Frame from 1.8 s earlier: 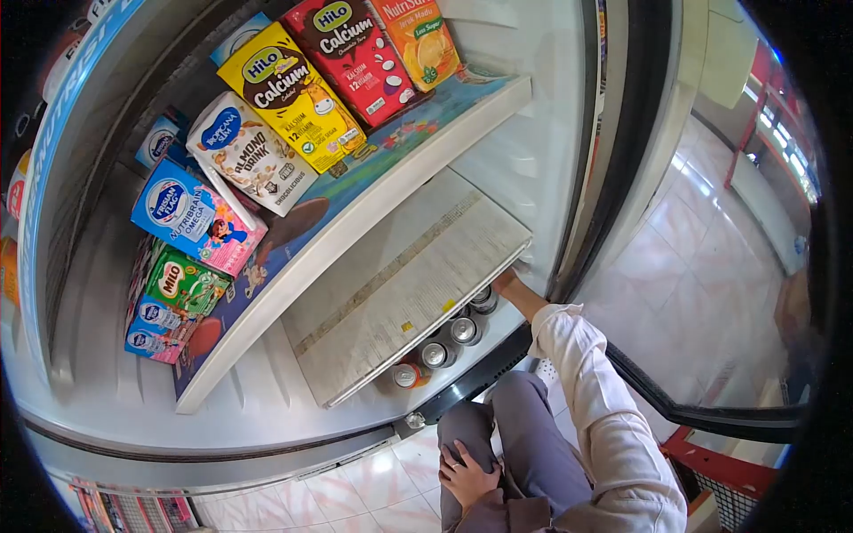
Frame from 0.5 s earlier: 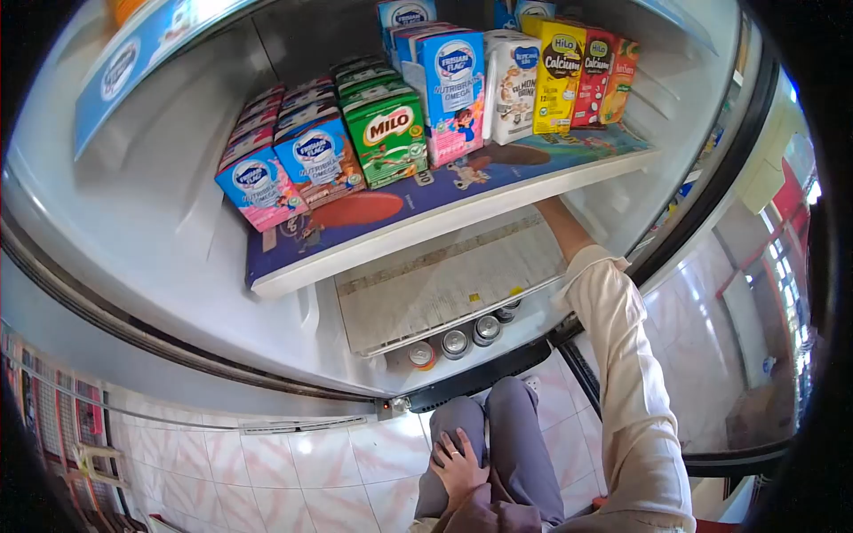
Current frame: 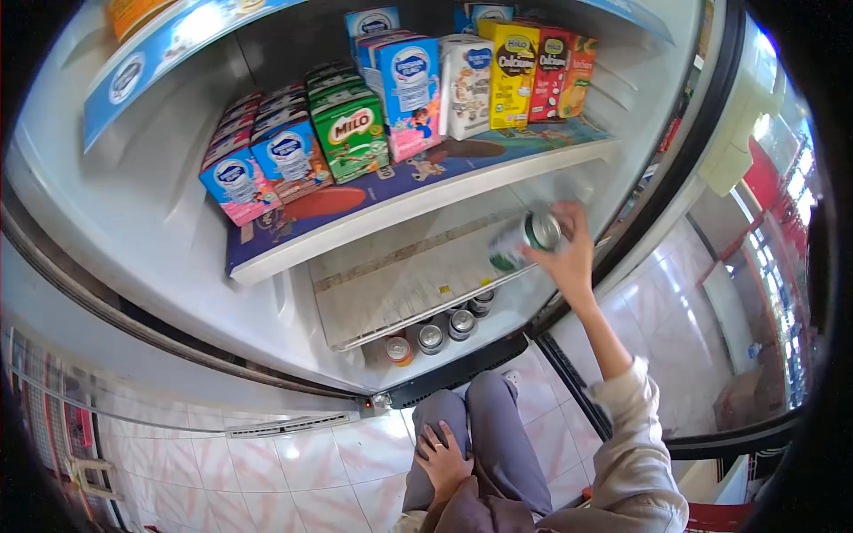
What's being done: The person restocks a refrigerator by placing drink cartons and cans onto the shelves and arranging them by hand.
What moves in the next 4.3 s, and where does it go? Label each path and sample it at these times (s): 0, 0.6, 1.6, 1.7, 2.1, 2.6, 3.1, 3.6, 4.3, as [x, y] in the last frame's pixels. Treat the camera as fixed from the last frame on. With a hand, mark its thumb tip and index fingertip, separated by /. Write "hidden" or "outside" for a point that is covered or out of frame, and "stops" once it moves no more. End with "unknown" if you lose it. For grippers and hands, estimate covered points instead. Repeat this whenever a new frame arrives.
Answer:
green and white can: [525, 240] [514, 314] [510, 304] stops
yellow and orange can: [399, 350] [399, 350] [399, 350] [399, 350] [396, 350] [409, 372] [496, 247] [484, 207] [483, 200]
left hand: [470, 454]/[440, 422] [473, 451]/[445, 421] [472, 427]/[437, 401] [473, 424]/[436, 400] [466, 426]/[425, 403] stops
right hand: [521, 246]/[556, 204] [507, 323]/[520, 300] [478, 398]/[476, 370] [458, 399]/[450, 375] [396, 367]/[389, 335] [406, 388]/[413, 348] [486, 253]/[508, 207] [470, 182]/[487, 150] [471, 209]/[500, 192]

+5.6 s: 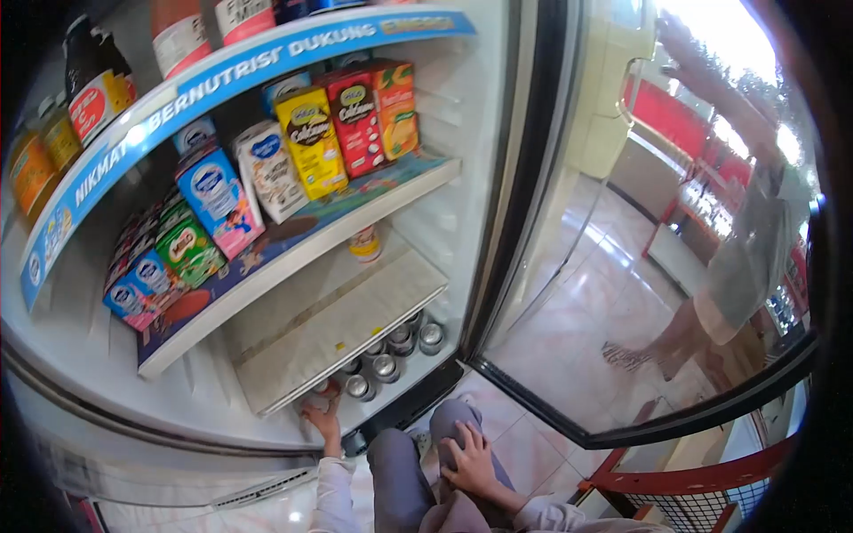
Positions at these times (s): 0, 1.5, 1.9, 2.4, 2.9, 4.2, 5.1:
yellow and orange can: [364, 244] [364, 244] [364, 244] [364, 244] [368, 247] [396, 248] [397, 246]
red and orange can: [316, 400] [330, 446] [335, 400] [343, 306] [347, 284] [356, 276] [358, 272]
left hand: [329, 400]/[306, 397] [350, 444]/[310, 439] [363, 406]/[316, 395] [364, 309]/[323, 298] [365, 279]/[322, 275] [382, 288]/[339, 278] [386, 286]/[338, 275]
right hand: [443, 469]/[445, 441] [444, 468]/[450, 443] [459, 458]/[463, 437] [400, 299]/[406, 267] [370, 257]/[383, 220] [394, 277]/[414, 242] [398, 278]/[417, 246]

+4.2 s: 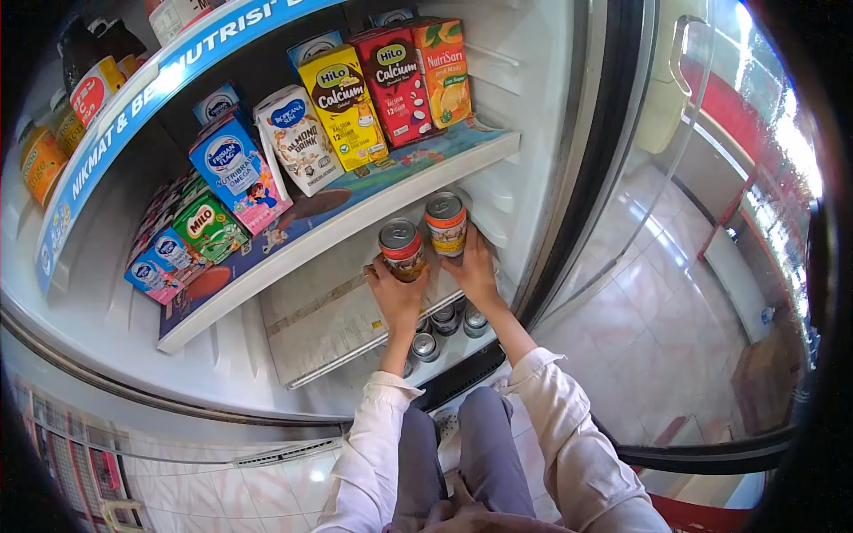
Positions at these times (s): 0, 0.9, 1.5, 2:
left hand: [426, 267]/[382, 253] [431, 266]/[380, 251] [407, 381]/[377, 370] [405, 378]/[384, 362]
right hand: [442, 256]/[466, 219] [445, 257]/[468, 224] [466, 434]/[478, 397] [462, 429]/[476, 395]

